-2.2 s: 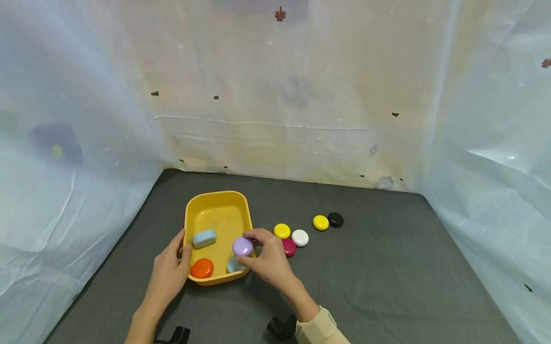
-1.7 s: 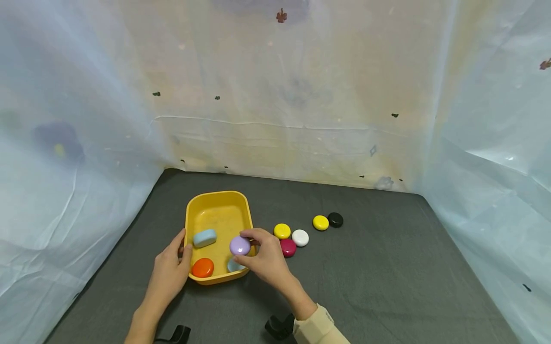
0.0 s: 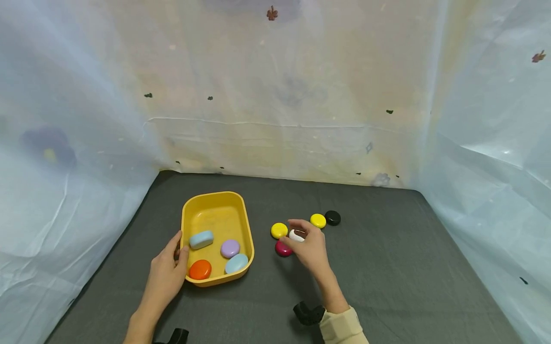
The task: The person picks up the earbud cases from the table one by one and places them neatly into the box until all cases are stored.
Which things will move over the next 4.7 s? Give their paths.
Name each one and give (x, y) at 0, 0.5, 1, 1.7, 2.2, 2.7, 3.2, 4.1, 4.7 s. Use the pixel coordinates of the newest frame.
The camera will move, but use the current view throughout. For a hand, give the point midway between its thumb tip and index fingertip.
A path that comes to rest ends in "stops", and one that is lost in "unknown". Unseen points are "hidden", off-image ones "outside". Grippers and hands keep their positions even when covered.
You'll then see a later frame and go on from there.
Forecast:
right hand: (281, 232) (296, 230) (297, 232) (292, 234) (292, 240) (292, 241) (293, 241) (295, 239) (290, 237)

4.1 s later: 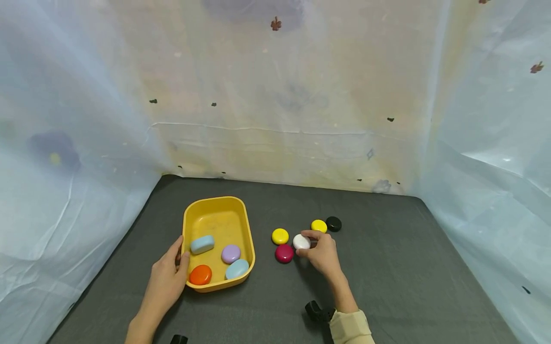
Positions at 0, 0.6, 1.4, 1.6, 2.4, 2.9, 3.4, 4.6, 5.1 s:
white round earbud case: (301, 243) (297, 241) (268, 245) (262, 247) (247, 251) (239, 253) (231, 263) (220, 263) (220, 263)
right hand: (296, 244) (291, 242) (260, 247) (254, 249) (239, 254) (230, 256) (227, 258) (273, 243) (277, 245)

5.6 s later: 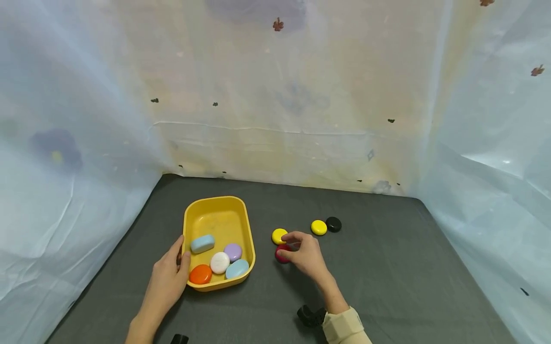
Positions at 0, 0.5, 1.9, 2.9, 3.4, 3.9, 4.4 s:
magenta round earbud case: (283, 254) (283, 252) (283, 253) (287, 241) (274, 237) (261, 241) (253, 241)
right hand: (276, 248) (275, 250) (274, 254) (277, 242) (265, 239) (251, 241) (243, 241)

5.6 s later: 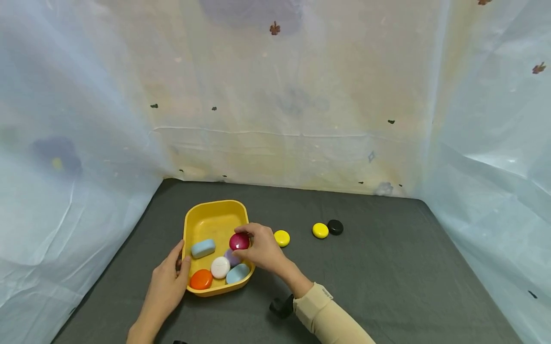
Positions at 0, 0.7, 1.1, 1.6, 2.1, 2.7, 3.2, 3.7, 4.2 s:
right hand: (229, 244) (254, 227) (268, 225) (270, 235) (272, 240) (272, 243) (272, 242) (272, 237) (267, 236)

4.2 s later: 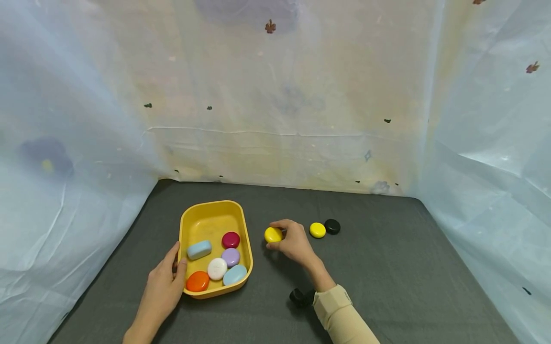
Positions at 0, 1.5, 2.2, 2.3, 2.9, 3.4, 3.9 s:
yellow round earbud case: (273, 235) (247, 248) (237, 254) (235, 255) (234, 256) (233, 256) (232, 264)
right hand: (264, 236) (237, 249) (225, 257) (224, 258) stops

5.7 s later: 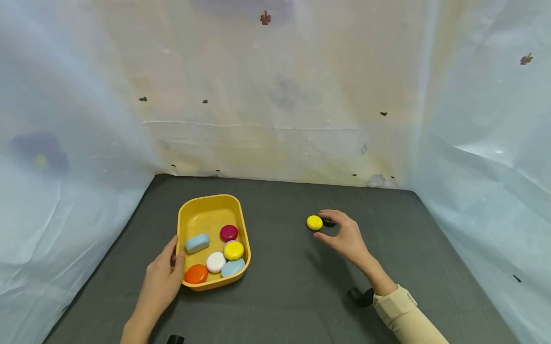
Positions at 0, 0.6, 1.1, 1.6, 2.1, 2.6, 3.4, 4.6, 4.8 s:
black round earbud case: (329, 221) (329, 221) (329, 221) (329, 221) (330, 219) (329, 222) (321, 227) (286, 237) (276, 240)
right hand: (313, 226) (324, 224) (324, 221) (325, 219) (324, 220) (322, 222) (314, 228) (278, 241) (269, 242)

